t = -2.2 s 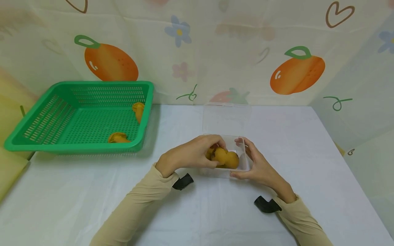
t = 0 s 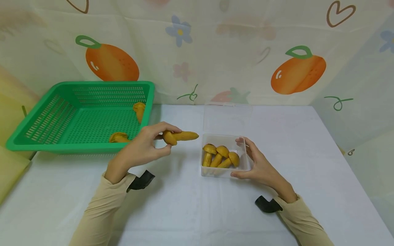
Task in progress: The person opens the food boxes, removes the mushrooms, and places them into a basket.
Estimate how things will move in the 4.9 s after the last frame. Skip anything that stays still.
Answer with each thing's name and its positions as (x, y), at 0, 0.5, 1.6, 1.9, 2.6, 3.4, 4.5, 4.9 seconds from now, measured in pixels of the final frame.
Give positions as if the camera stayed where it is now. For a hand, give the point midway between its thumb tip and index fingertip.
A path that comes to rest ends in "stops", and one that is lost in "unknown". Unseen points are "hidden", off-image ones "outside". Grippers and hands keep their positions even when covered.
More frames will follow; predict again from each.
yellow-brown mushroom: (180, 137) (160, 126) (126, 117) (122, 120) (126, 127) (127, 126) (132, 126) (132, 126)
left hand: (172, 140) (151, 130) (120, 121) (117, 123) (121, 129) (120, 121) (125, 120) (137, 119)

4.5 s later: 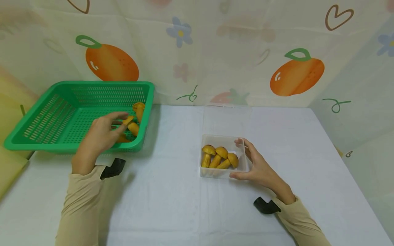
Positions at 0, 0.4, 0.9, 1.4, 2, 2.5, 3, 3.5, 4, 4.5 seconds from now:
left hand: (125, 120) (137, 120) (155, 124) (180, 137) (200, 146) (209, 151) (209, 153) (207, 151) (207, 152) (209, 155)

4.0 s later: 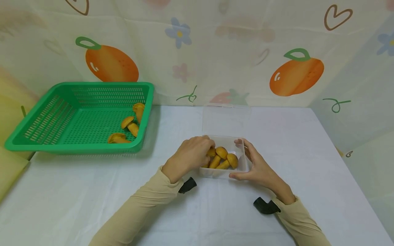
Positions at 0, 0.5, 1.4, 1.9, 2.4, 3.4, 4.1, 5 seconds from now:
yellow-brown mushroom: (209, 155) (210, 156) (205, 151) (200, 152) (194, 151) (154, 130) (129, 121) (110, 123)
left hand: (206, 152) (208, 155) (201, 148) (194, 151) (188, 153) (150, 134) (125, 125) (108, 125)

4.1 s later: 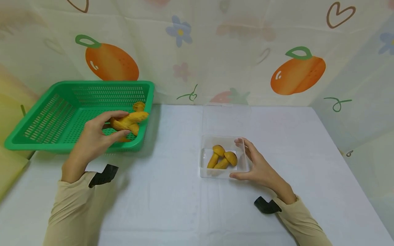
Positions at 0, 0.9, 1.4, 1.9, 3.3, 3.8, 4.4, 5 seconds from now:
yellow-brown mushroom: (129, 120) (110, 123) (107, 124) (106, 128) (106, 135) stops
left hand: (125, 124) (108, 124) (105, 126) (105, 128) (140, 131) (168, 139) (201, 150) (215, 155)

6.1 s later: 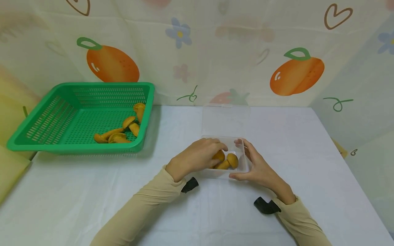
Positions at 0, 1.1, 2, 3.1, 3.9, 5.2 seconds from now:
yellow-brown mushroom: (217, 158) (216, 159) (213, 158) (203, 148) (193, 143) (131, 116)
left hand: (219, 155) (216, 154) (212, 157) (200, 148) (189, 146) (128, 120)

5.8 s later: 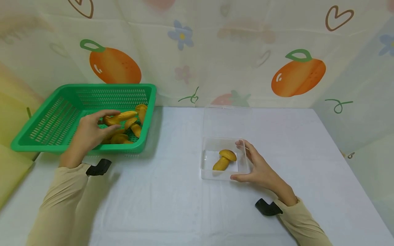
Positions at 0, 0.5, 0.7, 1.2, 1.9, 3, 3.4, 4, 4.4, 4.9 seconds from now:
yellow-brown mushroom: (120, 118) (116, 120) (113, 121) (111, 126) (108, 129) stops
left hand: (117, 120) (114, 122) (110, 123) (107, 127) (115, 123) (150, 123) (168, 129) (200, 143) (215, 151) (223, 158)

